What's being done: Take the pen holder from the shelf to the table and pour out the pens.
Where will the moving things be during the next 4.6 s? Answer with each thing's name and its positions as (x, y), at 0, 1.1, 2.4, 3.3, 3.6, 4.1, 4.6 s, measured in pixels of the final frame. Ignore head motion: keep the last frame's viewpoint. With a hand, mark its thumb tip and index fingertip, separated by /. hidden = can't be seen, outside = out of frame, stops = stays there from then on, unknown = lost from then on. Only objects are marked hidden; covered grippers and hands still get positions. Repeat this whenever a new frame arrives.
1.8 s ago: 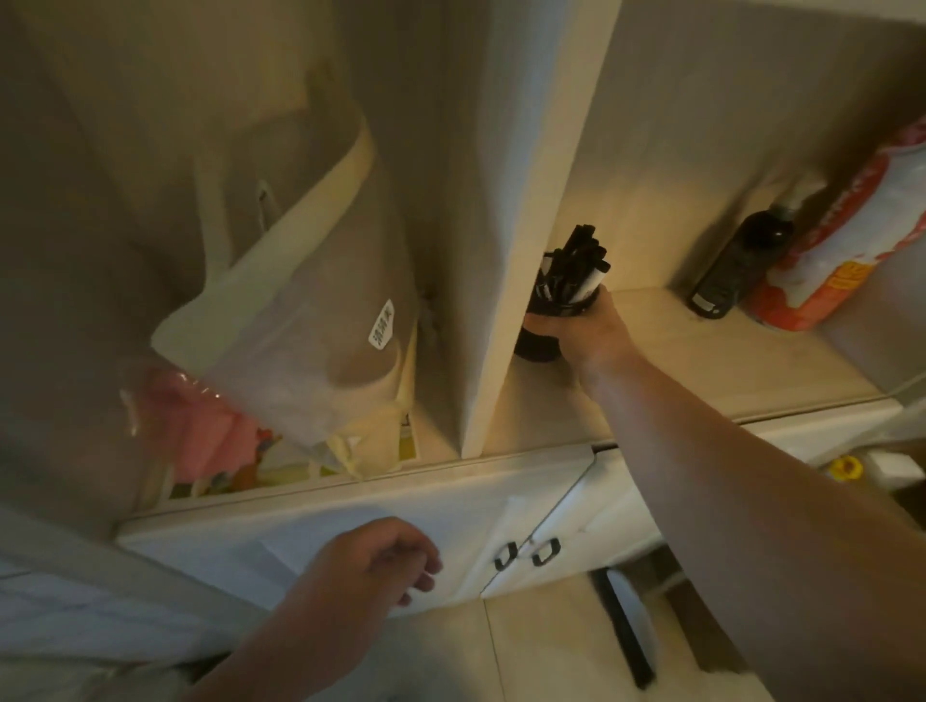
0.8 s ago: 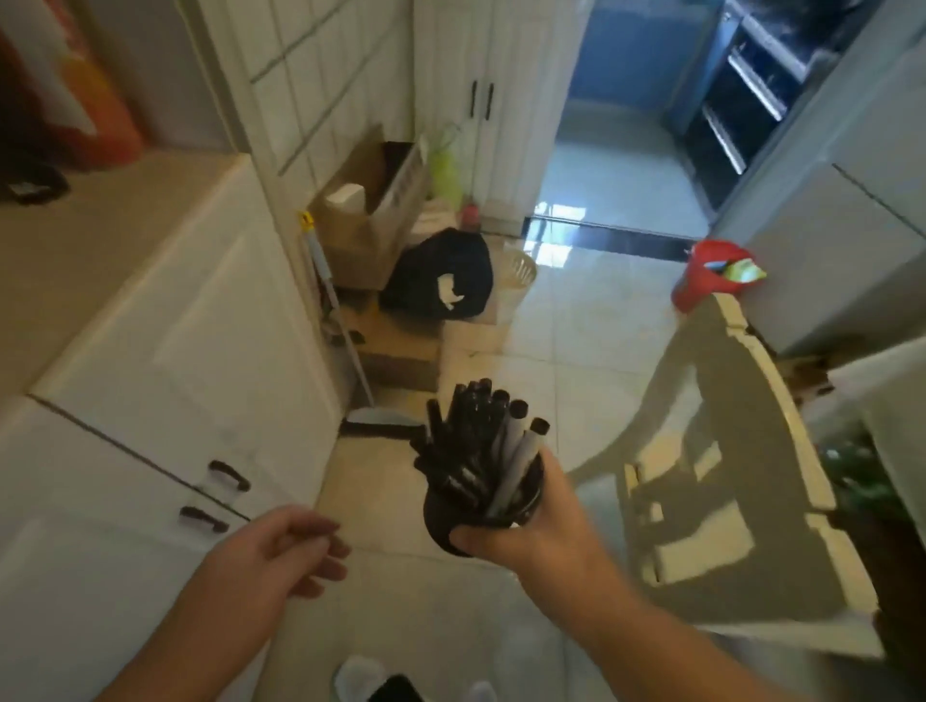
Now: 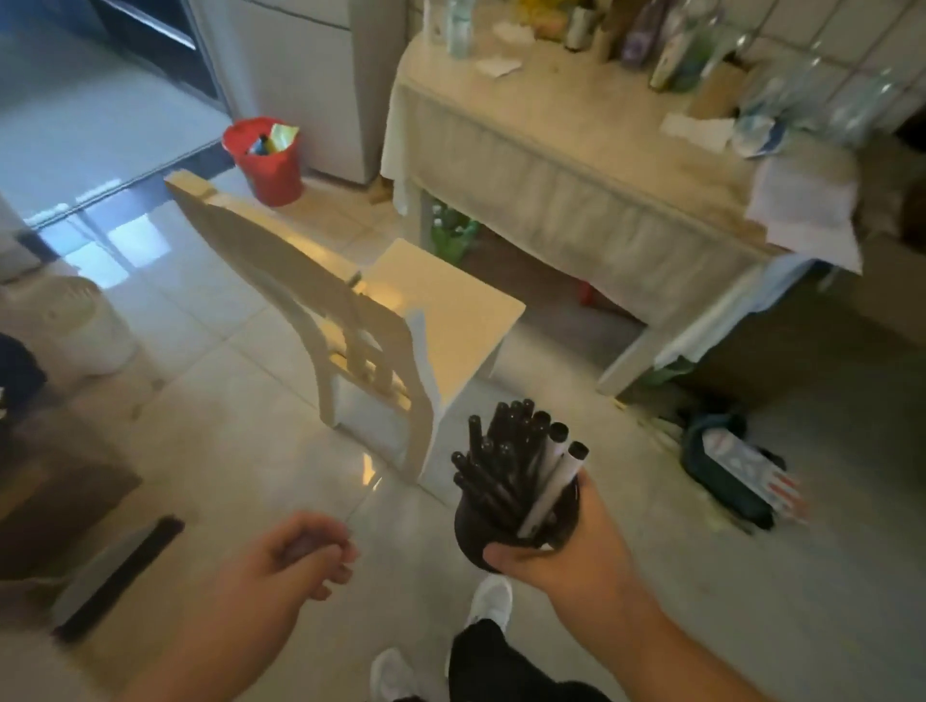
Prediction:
black mesh pen holder: (512, 524) (796, 355) (765, 116) (693, 94) (687, 95) (637, 86) (614, 85)
bunch of black and white pens: (515, 463) (774, 337) (748, 124) (686, 102) (673, 102) (614, 97) (597, 94)
left hand: (327, 561)/(342, 546) (640, 351)/(651, 346) (683, 135)/(685, 131) (618, 98)/(632, 93) (616, 93)/(628, 89) (577, 81)/(587, 78) (550, 65)/(561, 56)
right hand: (488, 561)/(515, 472) (773, 365)/(801, 328) (752, 124)/(765, 105) (680, 96)/(697, 86) (674, 96)/(688, 84) (624, 96)/(637, 79) (602, 88)/(614, 80)

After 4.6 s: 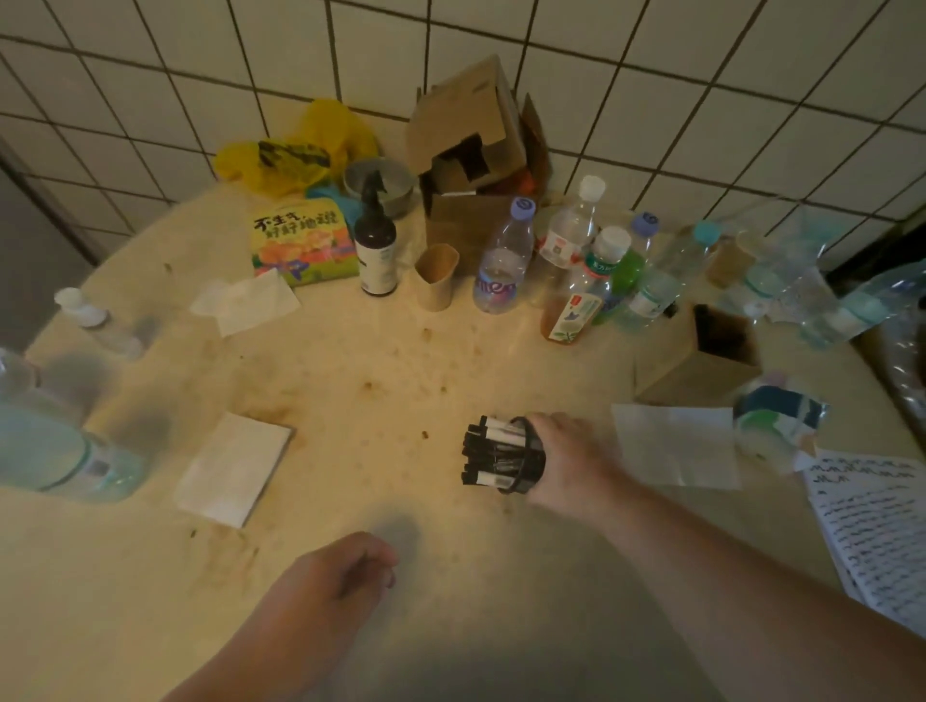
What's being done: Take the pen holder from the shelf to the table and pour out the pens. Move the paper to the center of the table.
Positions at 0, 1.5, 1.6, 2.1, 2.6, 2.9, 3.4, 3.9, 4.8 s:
black mesh pen holder: (528, 454) (563, 467) (569, 467) (592, 474) (629, 490) (649, 475) (619, 465) stops
white marker with black cap: (489, 479) (541, 512) (546, 511) (582, 573) (582, 573) (585, 615) (543, 629) (540, 626) (477, 604)
left hand: (386, 574)/(406, 560) (431, 597)/(445, 603) (433, 595)/(447, 600) (441, 596)/(456, 598) (448, 605)/(466, 606) (457, 606)/(480, 601) (448, 620)/(473, 623) (492, 653)/(501, 658) outside
right hand: (513, 492)/(518, 426) (573, 489)/(564, 410) (581, 489)/(570, 410) (603, 492)/(591, 422) (613, 526)/(644, 454) (628, 507)/(676, 450) (594, 495)/(636, 446) (640, 573)/(655, 538) outside

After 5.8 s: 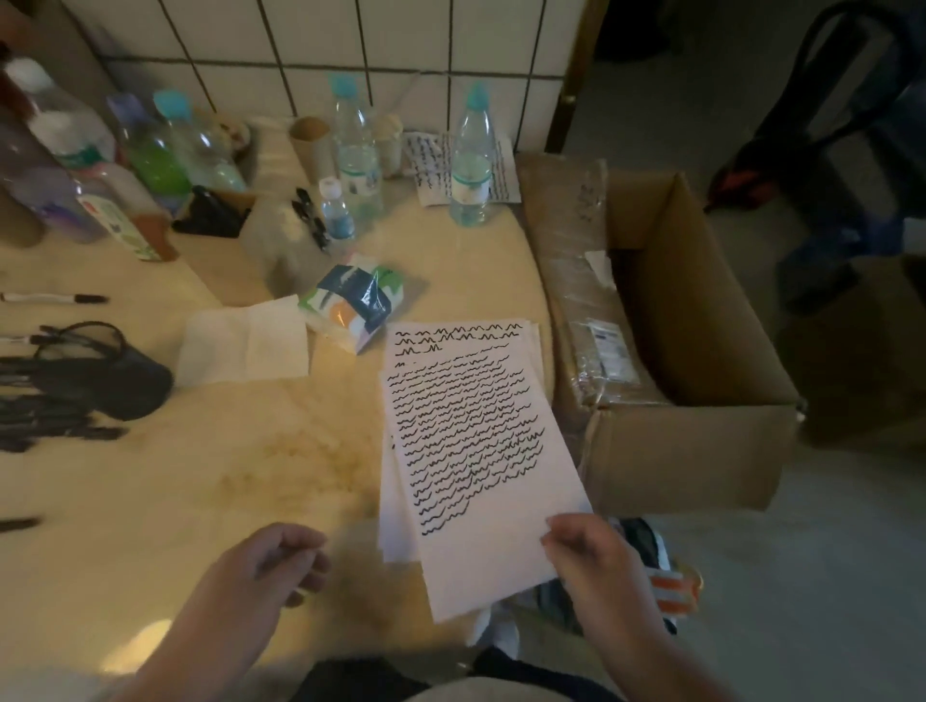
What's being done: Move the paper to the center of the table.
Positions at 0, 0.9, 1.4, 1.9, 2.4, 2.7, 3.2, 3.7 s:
paper sheet with wavy lines: (477, 466) (473, 447) (319, 426) (243, 424) (156, 414) (73, 382) outside outside
left hand: (304, 554)/(323, 554) (304, 613)/(325, 607) (83, 580)/(104, 574) outside outside outside outside outside
right hand: (548, 542)/(545, 527) (586, 528)/(574, 525) (365, 542)/(353, 523) (284, 540)/(271, 520) (195, 514)/(184, 491) (57, 487)/(48, 465) outside outside

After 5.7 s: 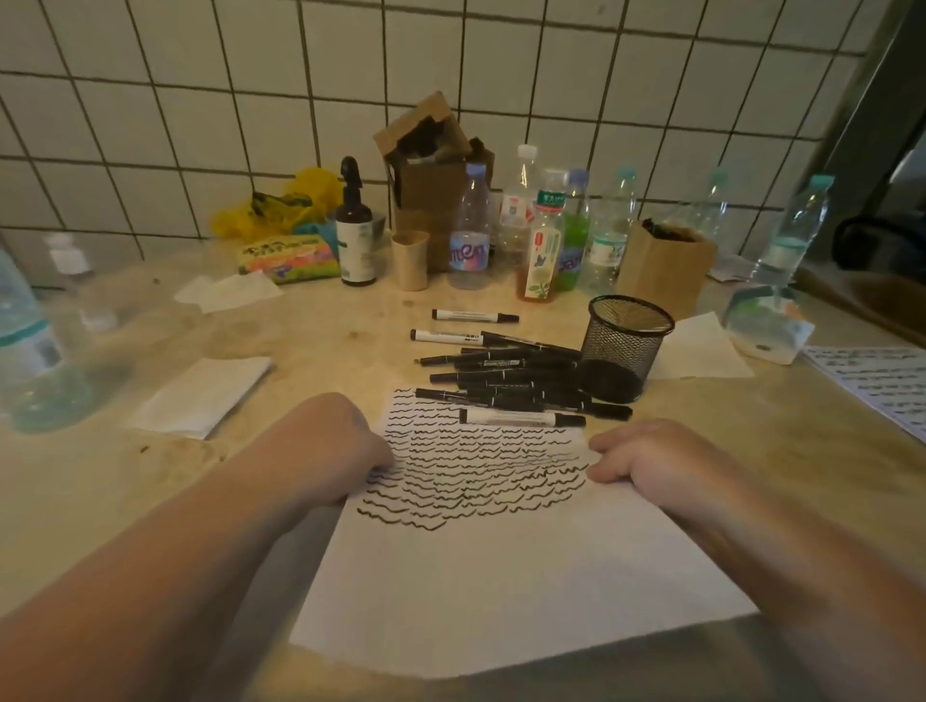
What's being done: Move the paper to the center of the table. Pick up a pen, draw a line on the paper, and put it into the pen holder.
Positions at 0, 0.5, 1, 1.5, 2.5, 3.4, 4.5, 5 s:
paper sheet with wavy lines: (499, 521) (500, 484) (494, 463) (493, 478) stops
white marker with black cap: (521, 418) (521, 418) (504, 393) (506, 375) (504, 406) (448, 464) (501, 398) (494, 402)
left hand: (389, 457)/(367, 465) (413, 429)/(399, 400) (415, 408)/(412, 393) (412, 404)/(412, 399) (438, 390)/(429, 406) (444, 431)/(438, 432) (446, 417)/(454, 406) (445, 413)/(444, 434)
right hand: (587, 464)/(580, 462) (567, 435)/(573, 411) (555, 415)/(567, 400) (509, 365)/(517, 391) (495, 397)/(485, 421) (427, 477)/(424, 483) (501, 383)/(488, 392) (495, 392)/(486, 403)

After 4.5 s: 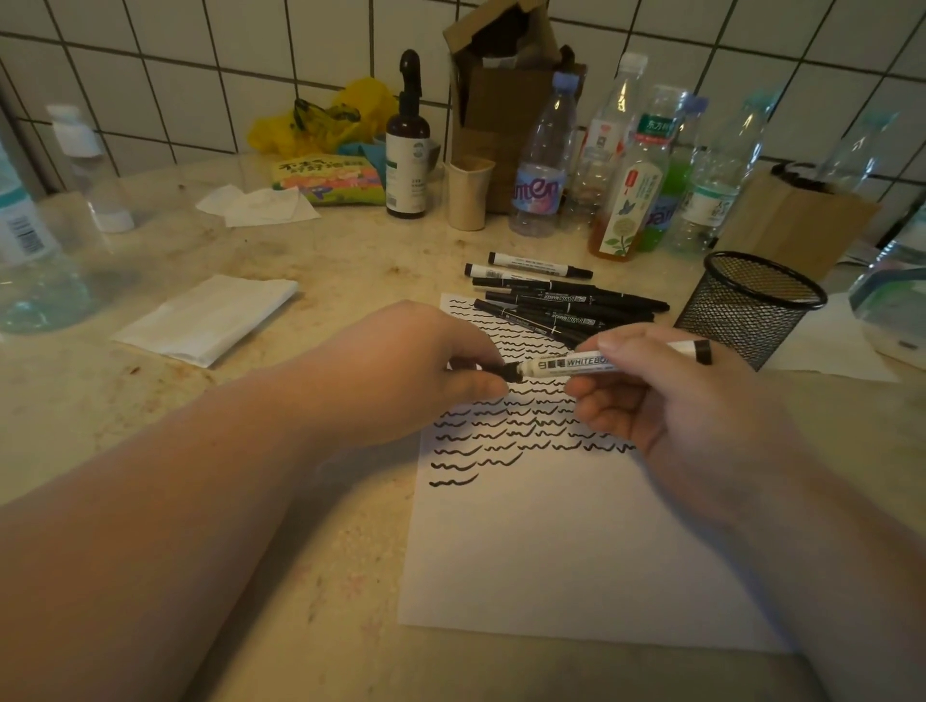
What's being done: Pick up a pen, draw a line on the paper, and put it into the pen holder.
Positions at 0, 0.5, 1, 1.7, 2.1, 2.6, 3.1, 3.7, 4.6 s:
white marker with black cap: (600, 362) (597, 365) (754, 255) (765, 283) (772, 299) stops
black pen: hidden hidden (648, 347) (648, 347) (632, 367) (643, 353) (634, 385) (604, 424) (615, 425)
left hand: (510, 379)/(518, 366) (512, 373)/(509, 401) (532, 355)/(533, 326) (524, 373)/(527, 369) (519, 371)/(518, 374) (539, 387)/(532, 385) (539, 397)/(533, 430) (517, 379)/(506, 393) (518, 389)/(513, 387)
right hand: (596, 342)/(573, 352) (595, 353)/(576, 366) (754, 257)/(735, 244) (752, 277)/(768, 247) (645, 374)/(643, 352) (622, 335)/(618, 354) (589, 347)/(571, 375) (545, 408)/(537, 430) (564, 422)/(567, 443)

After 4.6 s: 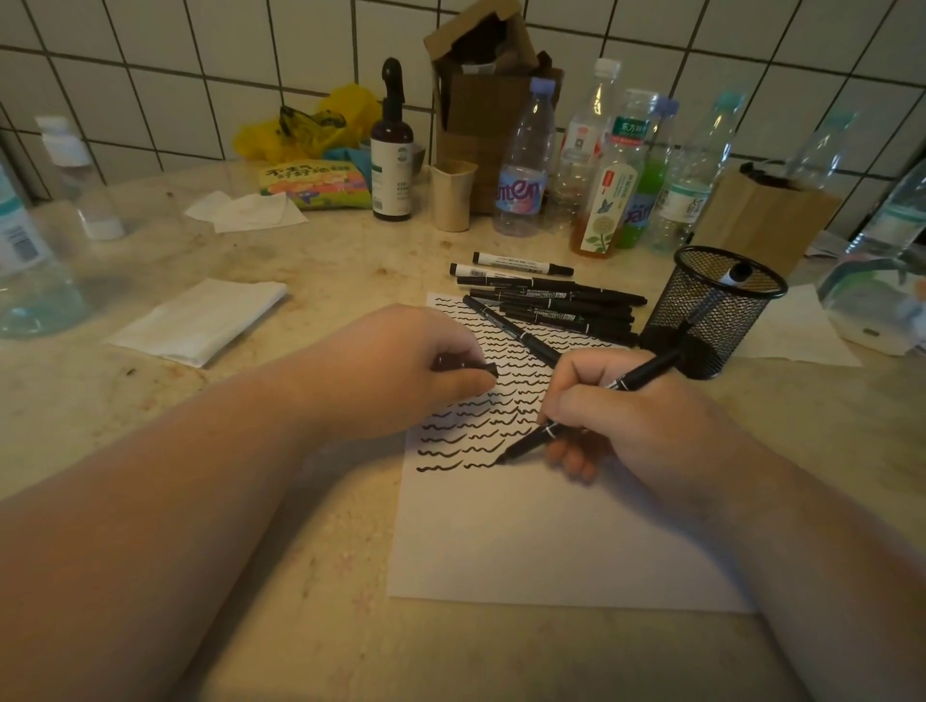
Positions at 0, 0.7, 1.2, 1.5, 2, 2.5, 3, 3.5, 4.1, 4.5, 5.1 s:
black pen: (586, 407) (598, 358) (597, 344) (629, 304) (824, 258) (776, 273) (728, 287) stops
black pen: (512, 330) (512, 330) (512, 330) (512, 330) (512, 330) (512, 330) (533, 355) (591, 337) (614, 368) (626, 379) (601, 399)
left hand: (499, 380)/(495, 379) (494, 377)/(510, 358) (508, 362)/(509, 381) (525, 351)/(538, 349) (509, 346)/(515, 344) (503, 347)/(507, 352) (504, 354)/(502, 365) (510, 377)/(500, 378) (529, 393)/(496, 431) (475, 315)/(479, 357) (494, 378)/(491, 386)
right hand: (542, 408)/(544, 426) (555, 355)/(545, 351) (561, 352)/(548, 332) (611, 301)/(591, 304) (805, 239)/(787, 227) (728, 253)/(730, 230) (552, 370)/(558, 385) (564, 368)/(563, 355) (590, 350)/(549, 366) (582, 339)/(580, 391) (549, 405)/(547, 421)

